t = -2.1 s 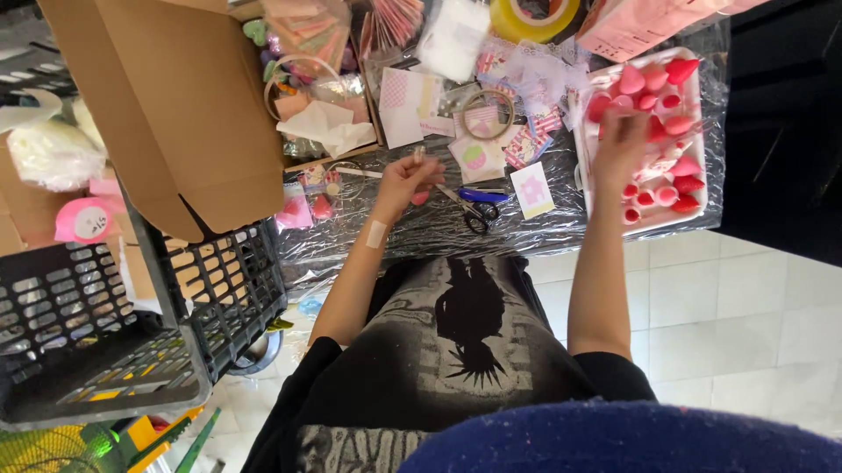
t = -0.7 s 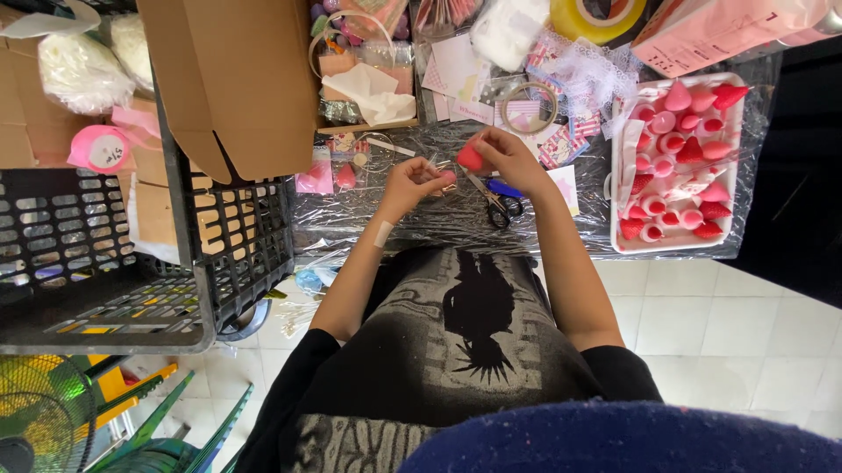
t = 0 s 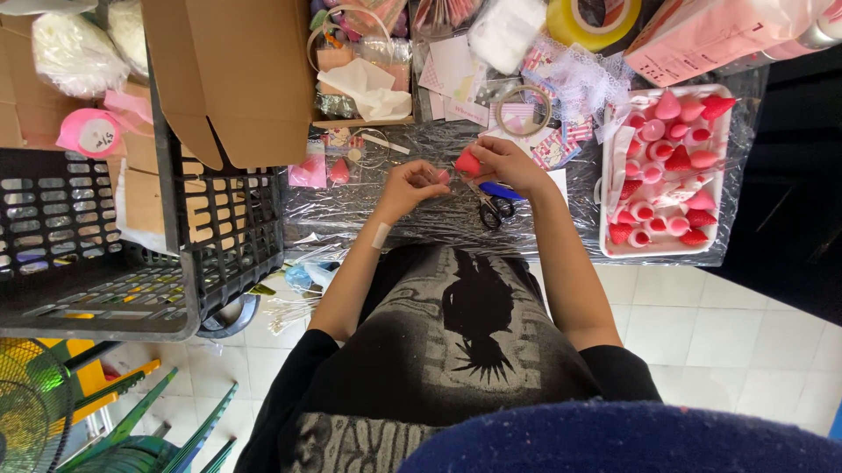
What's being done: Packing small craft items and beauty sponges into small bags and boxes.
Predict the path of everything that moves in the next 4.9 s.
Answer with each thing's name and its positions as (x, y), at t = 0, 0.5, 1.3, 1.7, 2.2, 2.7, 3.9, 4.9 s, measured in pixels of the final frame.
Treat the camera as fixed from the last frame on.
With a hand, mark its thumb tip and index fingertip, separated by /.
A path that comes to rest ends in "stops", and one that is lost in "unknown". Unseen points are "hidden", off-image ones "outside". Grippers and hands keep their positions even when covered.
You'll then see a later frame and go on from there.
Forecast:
coral-red teardrop sponge: (467, 162) (465, 165) (453, 173) (458, 177) (455, 181) (455, 183) (452, 179) (446, 168)
left hand: (445, 190)/(436, 182) (446, 194)/(441, 180) (444, 192)/(447, 180) (441, 189)/(445, 181) (443, 195)/(442, 189) (448, 199)/(449, 192) (456, 194)/(454, 173) (448, 173)/(447, 157)
right hand: (474, 146)/(468, 153) (472, 149)/(467, 156) (459, 162)/(457, 159) (461, 164)/(459, 164) (459, 169)/(458, 170) (457, 168)/(454, 171) (456, 180)/(455, 173) (460, 174)/(459, 161)

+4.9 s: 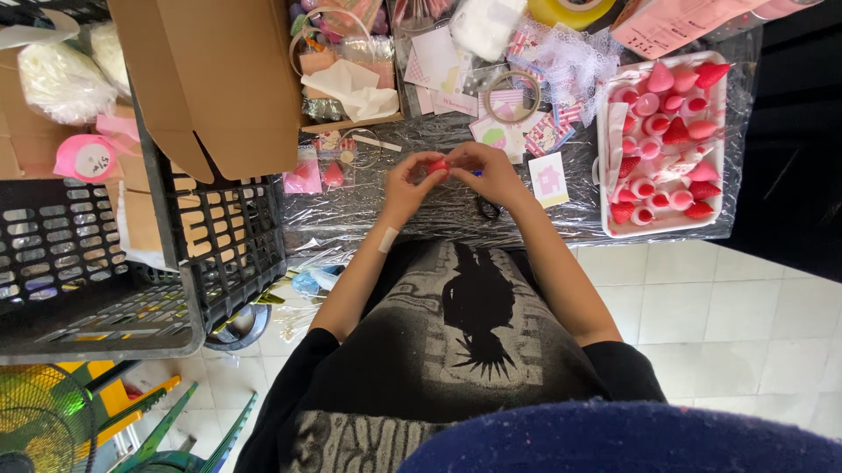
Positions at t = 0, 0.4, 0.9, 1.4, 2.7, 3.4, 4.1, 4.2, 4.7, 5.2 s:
coral-red teardrop sponge: (438, 167) (439, 166) (440, 169) (443, 186) (443, 183) (441, 179) (433, 171) (432, 168) stops
left hand: (440, 172)/(438, 156) (454, 186)/(437, 139) (449, 181)/(442, 159) (451, 199)/(449, 174) (453, 191)/(451, 157) (442, 192)/(438, 163) (445, 189)/(436, 168) (444, 187)/(436, 166) (441, 184)/(429, 164) (440, 180)/(430, 151)
right hand: (452, 172)/(450, 159) (459, 166)/(458, 158) (461, 158)/(454, 159) (454, 188)/(445, 177) (457, 176)/(463, 180) (452, 171)/(459, 176) (448, 169)/(448, 165) stops

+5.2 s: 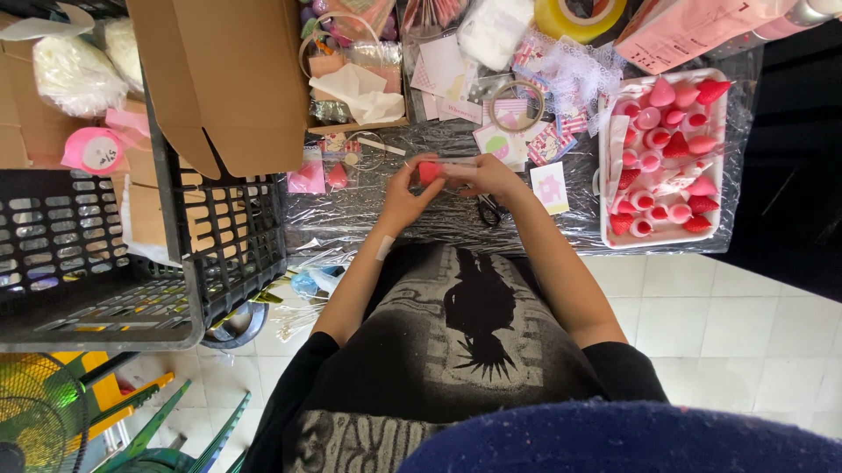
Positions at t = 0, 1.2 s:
coral-red teardrop sponge: (429, 171) (448, 182)
right hand: (449, 171)/(445, 171) (463, 163)/(462, 147)

